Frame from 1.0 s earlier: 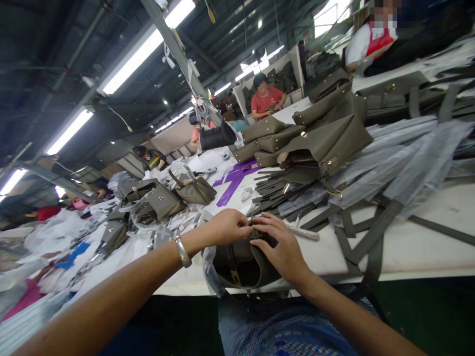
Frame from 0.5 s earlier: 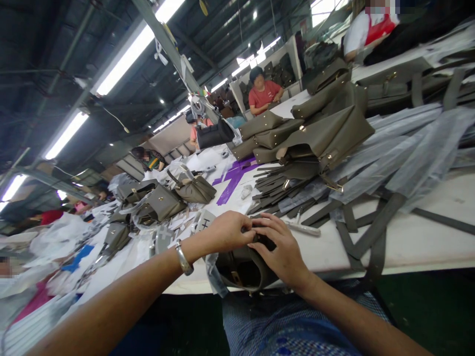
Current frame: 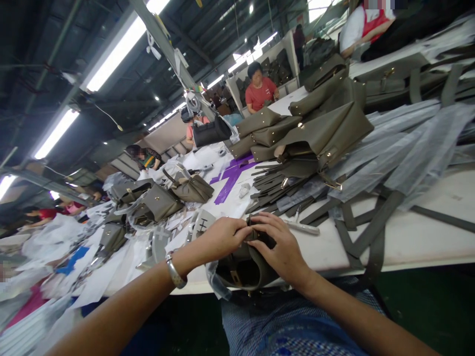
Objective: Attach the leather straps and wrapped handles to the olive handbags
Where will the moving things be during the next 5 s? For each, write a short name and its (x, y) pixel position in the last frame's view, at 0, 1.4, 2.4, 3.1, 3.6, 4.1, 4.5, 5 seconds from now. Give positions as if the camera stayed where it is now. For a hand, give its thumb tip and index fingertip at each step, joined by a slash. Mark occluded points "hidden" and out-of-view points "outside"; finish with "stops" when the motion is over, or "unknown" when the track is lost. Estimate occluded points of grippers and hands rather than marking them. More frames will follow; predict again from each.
olive leather handbag: (245, 264) (253, 260) (249, 263) (247, 264) (248, 264) (252, 260) (255, 260) (250, 264)
olive strap in plastic sleeve: (214, 267) (240, 245) (237, 243) (241, 240) (241, 242) stops
small tool with white wrapped handle: (302, 227) (302, 227) (302, 227) (302, 227) (302, 227) (289, 222) (302, 197) (282, 241)
left hand: (254, 229)/(249, 242) (259, 249)/(257, 238) (252, 240)/(248, 232) (255, 241)/(249, 237) (255, 243)/(251, 239) (253, 243)/(249, 240) stops
right hand: (253, 238)/(250, 229) (276, 239)/(274, 241) (263, 242)/(262, 243) (263, 239)/(265, 240) (260, 243)/(264, 244) (289, 225)/(288, 222) (298, 198)/(294, 195) (264, 247)/(265, 259)

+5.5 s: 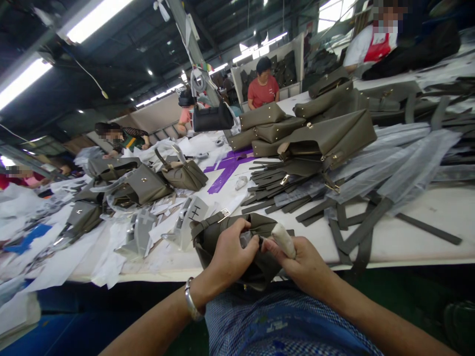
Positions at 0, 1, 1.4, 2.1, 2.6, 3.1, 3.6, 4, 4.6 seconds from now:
olive leather handbag: (241, 257) (249, 250) (245, 240) (245, 240) (243, 240) (239, 246) (235, 239) (236, 238) (231, 237)
olive strap in plastic sleeve: (244, 238) (241, 236) (224, 235) (181, 190) (256, 172) (220, 207) (215, 211) (209, 208) (200, 199)
small tool with white wrapped handle: (281, 240) (267, 201) hidden hidden hidden hidden hidden hidden hidden
left hand: (256, 237)/(253, 233) (245, 238)/(245, 243) (208, 255)/(211, 266) (171, 210)/(177, 219) (216, 219)/(214, 205) (200, 212)/(204, 195) (202, 214)/(203, 198) (201, 217)/(197, 196) (190, 215)/(189, 200)
right hand: (265, 244)/(271, 260) (269, 199)/(264, 186) (251, 211)/(253, 206) (193, 203)/(186, 174) (241, 173)/(243, 174) (200, 200)/(209, 209) (187, 212)/(203, 209) (188, 216)/(201, 209) (185, 188)/(194, 208)

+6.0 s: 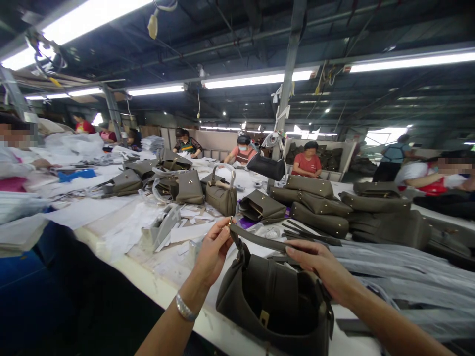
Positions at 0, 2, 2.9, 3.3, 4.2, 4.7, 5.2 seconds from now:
olive leather handbag: (275, 305) (283, 313) (280, 302) (281, 297) (278, 300) (277, 300) (276, 311)
olive strap in plastic sleeve: (289, 249) (309, 241) (344, 208) (343, 223) (332, 226) (334, 227) (348, 220)
left hand: (229, 228)/(231, 219) (278, 234)/(282, 241) (295, 248)/(297, 242) (294, 239)/(296, 224) (295, 240)/(295, 221) (298, 243)/(301, 224) (296, 264)/(296, 234)
right hand: (286, 248)/(281, 247) (269, 238)/(254, 235) (300, 229)/(295, 232) (314, 223)/(310, 222) (314, 224)/(312, 221) (316, 227)/(313, 224) (322, 220)/(320, 215)

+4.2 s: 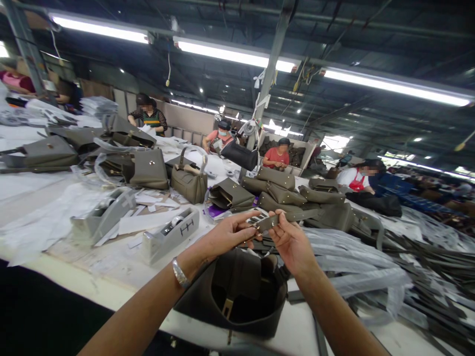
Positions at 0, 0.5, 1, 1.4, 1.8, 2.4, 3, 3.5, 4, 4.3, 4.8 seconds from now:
olive leather handbag: (237, 293) (237, 294) (235, 303) (237, 305) (236, 306) (246, 303) (249, 309) (241, 310) (229, 305) (230, 302) (241, 310)
olive strap in plastic sleeve: (295, 218) (298, 219) (311, 213) (314, 203) (285, 240) (287, 230) (297, 234) (279, 234) (273, 236) (275, 230) (283, 235)
left hand: (261, 232)/(262, 212) (263, 235)/(268, 215) (258, 256)/(262, 225) (246, 248)/(244, 229) (241, 246)/(237, 234) (240, 253)/(240, 242) (231, 252)/(225, 245) (222, 258)/(219, 243) (219, 264)/(224, 249) (223, 263)/(222, 248) (227, 271)/(225, 254)
right hand: (280, 216)/(278, 212) (282, 219)/(279, 216) (289, 213)/(288, 208) (353, 179)/(339, 177) (275, 235)/(279, 247) (244, 260)/(244, 240) (251, 245)/(247, 241) (243, 260)/(242, 255) (235, 246)/(238, 256) (234, 247)/(237, 249) (233, 263)/(228, 257)

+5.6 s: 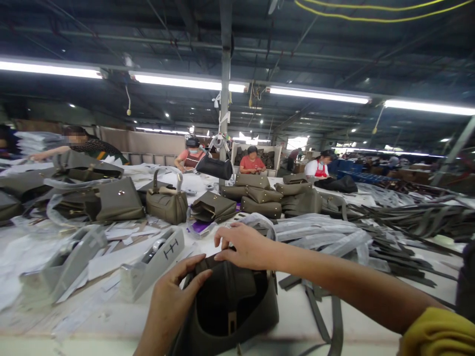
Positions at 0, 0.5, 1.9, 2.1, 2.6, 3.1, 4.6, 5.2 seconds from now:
olive leather handbag: (232, 305) (232, 300) (217, 301) (214, 303) (226, 300) (231, 301) (227, 299) (234, 297)
olive strap in plastic sleeve: (255, 222) (245, 220) (233, 223) (229, 222) (243, 203) (248, 213) (255, 209) (255, 206)
left hand: (210, 269)/(206, 257) (198, 266)/(201, 253) (175, 262)/(182, 246) (205, 244)/(210, 247) (222, 236)/(221, 236) (228, 242)/(221, 230) (221, 237)/(231, 229) (222, 232)/(234, 220)
right hand: (217, 260)/(215, 247) (212, 269)/(209, 251) (200, 251)/(194, 235) (222, 260)/(207, 254) (249, 190)/(234, 197) (244, 212)/(228, 223) (212, 260)/(201, 272) (213, 259)/(201, 274)

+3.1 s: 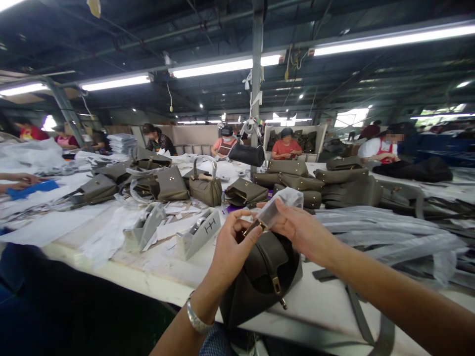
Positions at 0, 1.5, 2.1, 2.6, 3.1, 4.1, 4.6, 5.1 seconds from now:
olive leather handbag: (261, 277) (258, 275) (265, 275) (266, 275) (268, 275) (267, 278) (265, 275) (277, 285)
olive strap in plastic sleeve: (281, 201) (288, 197) (288, 195) (290, 194) (290, 193) (289, 195) (279, 199) (274, 200)
left hand: (259, 226)/(252, 215) (252, 221)/(262, 215) (253, 217)/(265, 207) (258, 216)/(265, 212) (252, 213)/(263, 204) (240, 239)/(247, 242) (239, 273)/(239, 255) (268, 290)/(259, 278)
right hand: (275, 199)/(259, 209) (244, 241)/(235, 248) (245, 239)/(235, 251) (246, 241)/(238, 254) (247, 238)/(236, 250) (247, 252)/(244, 258) (254, 302)/(248, 278) (291, 241)/(281, 233)

